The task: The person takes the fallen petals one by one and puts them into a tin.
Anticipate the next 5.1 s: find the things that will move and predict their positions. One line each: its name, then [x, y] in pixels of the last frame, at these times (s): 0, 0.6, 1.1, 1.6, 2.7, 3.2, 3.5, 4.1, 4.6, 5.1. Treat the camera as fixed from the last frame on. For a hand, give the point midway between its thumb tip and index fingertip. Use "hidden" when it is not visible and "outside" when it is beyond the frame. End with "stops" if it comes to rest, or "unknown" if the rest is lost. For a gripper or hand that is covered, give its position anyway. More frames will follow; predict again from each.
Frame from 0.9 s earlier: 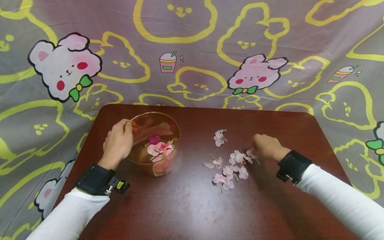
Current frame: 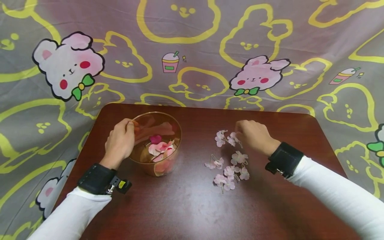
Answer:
pale pink blossom sprig: [233, 139] [208, 131] [181, 126] [167, 138] [161, 150] [161, 150] [161, 150] hidden hidden hidden
right hand: [226, 134] [203, 126] [178, 123] [164, 131] [171, 123] [193, 118] [202, 122] [211, 134] [213, 139] [213, 139]

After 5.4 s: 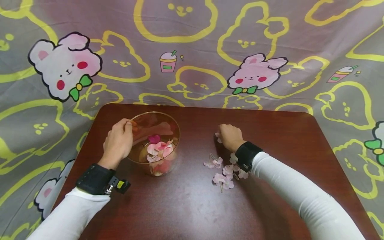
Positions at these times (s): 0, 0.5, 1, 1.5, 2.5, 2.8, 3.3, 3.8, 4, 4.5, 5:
pale pink blossom sprig: [218, 137] [212, 131] [200, 127] [185, 124] [170, 143] stops
right hand: [209, 135] [202, 128] [190, 124] [176, 125] [154, 142] [156, 141] [168, 132] [193, 131] [202, 134] [216, 141] [226, 153]

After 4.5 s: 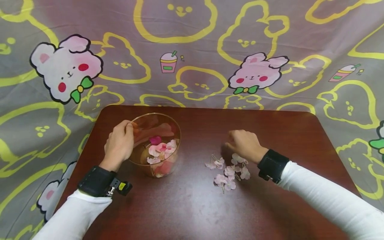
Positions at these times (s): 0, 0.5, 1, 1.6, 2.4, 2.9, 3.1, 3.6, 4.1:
pale pink blossom sprig: [238, 159] [238, 159] [237, 158] [238, 156] [232, 139] [221, 132] [214, 129] [194, 128] [174, 134]
right hand: [217, 141] [227, 154] [227, 155] [227, 153] [224, 137] [213, 130] [208, 129] [189, 128] [171, 133]

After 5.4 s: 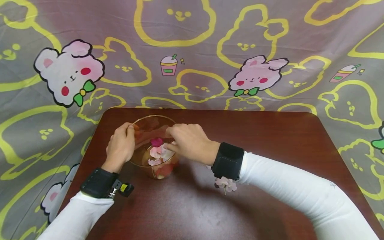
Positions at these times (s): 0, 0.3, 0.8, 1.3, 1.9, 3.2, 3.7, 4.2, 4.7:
pale pink blossom sprig: [246, 175] [246, 175] [246, 175] [246, 175] [248, 176] [232, 148] [201, 141] [173, 143] [170, 150]
right hand: [161, 142] [172, 134] [201, 137] [218, 150] [235, 165] [224, 137] [196, 129] [168, 129] [164, 134]

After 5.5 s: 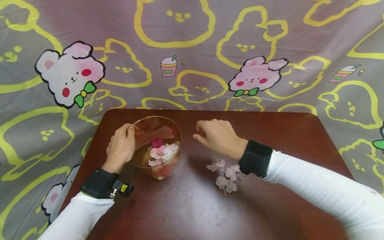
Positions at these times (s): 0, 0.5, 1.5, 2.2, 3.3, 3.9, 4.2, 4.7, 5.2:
pale pink blossom sprig: [232, 172] [232, 172] [237, 175] [216, 153] [162, 144] [160, 146] [155, 150] stops
right hand: [188, 134] [206, 141] [227, 169] [204, 150] [156, 142] [153, 146] [157, 141] [176, 136] [195, 135]

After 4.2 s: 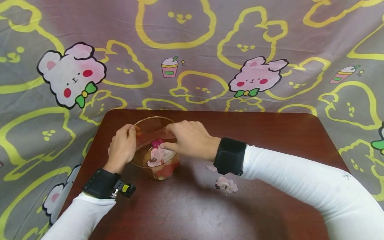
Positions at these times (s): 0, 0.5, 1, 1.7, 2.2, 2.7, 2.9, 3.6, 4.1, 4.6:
pale pink blossom sprig: [212, 169] [212, 169] [212, 169] [212, 169] [219, 167] [209, 159] [202, 158] [178, 152] [165, 151] [163, 152]
right hand: [158, 141] [177, 136] [196, 135] [207, 160] [209, 163] [203, 157] [195, 155] [175, 151] [162, 146] [155, 147]

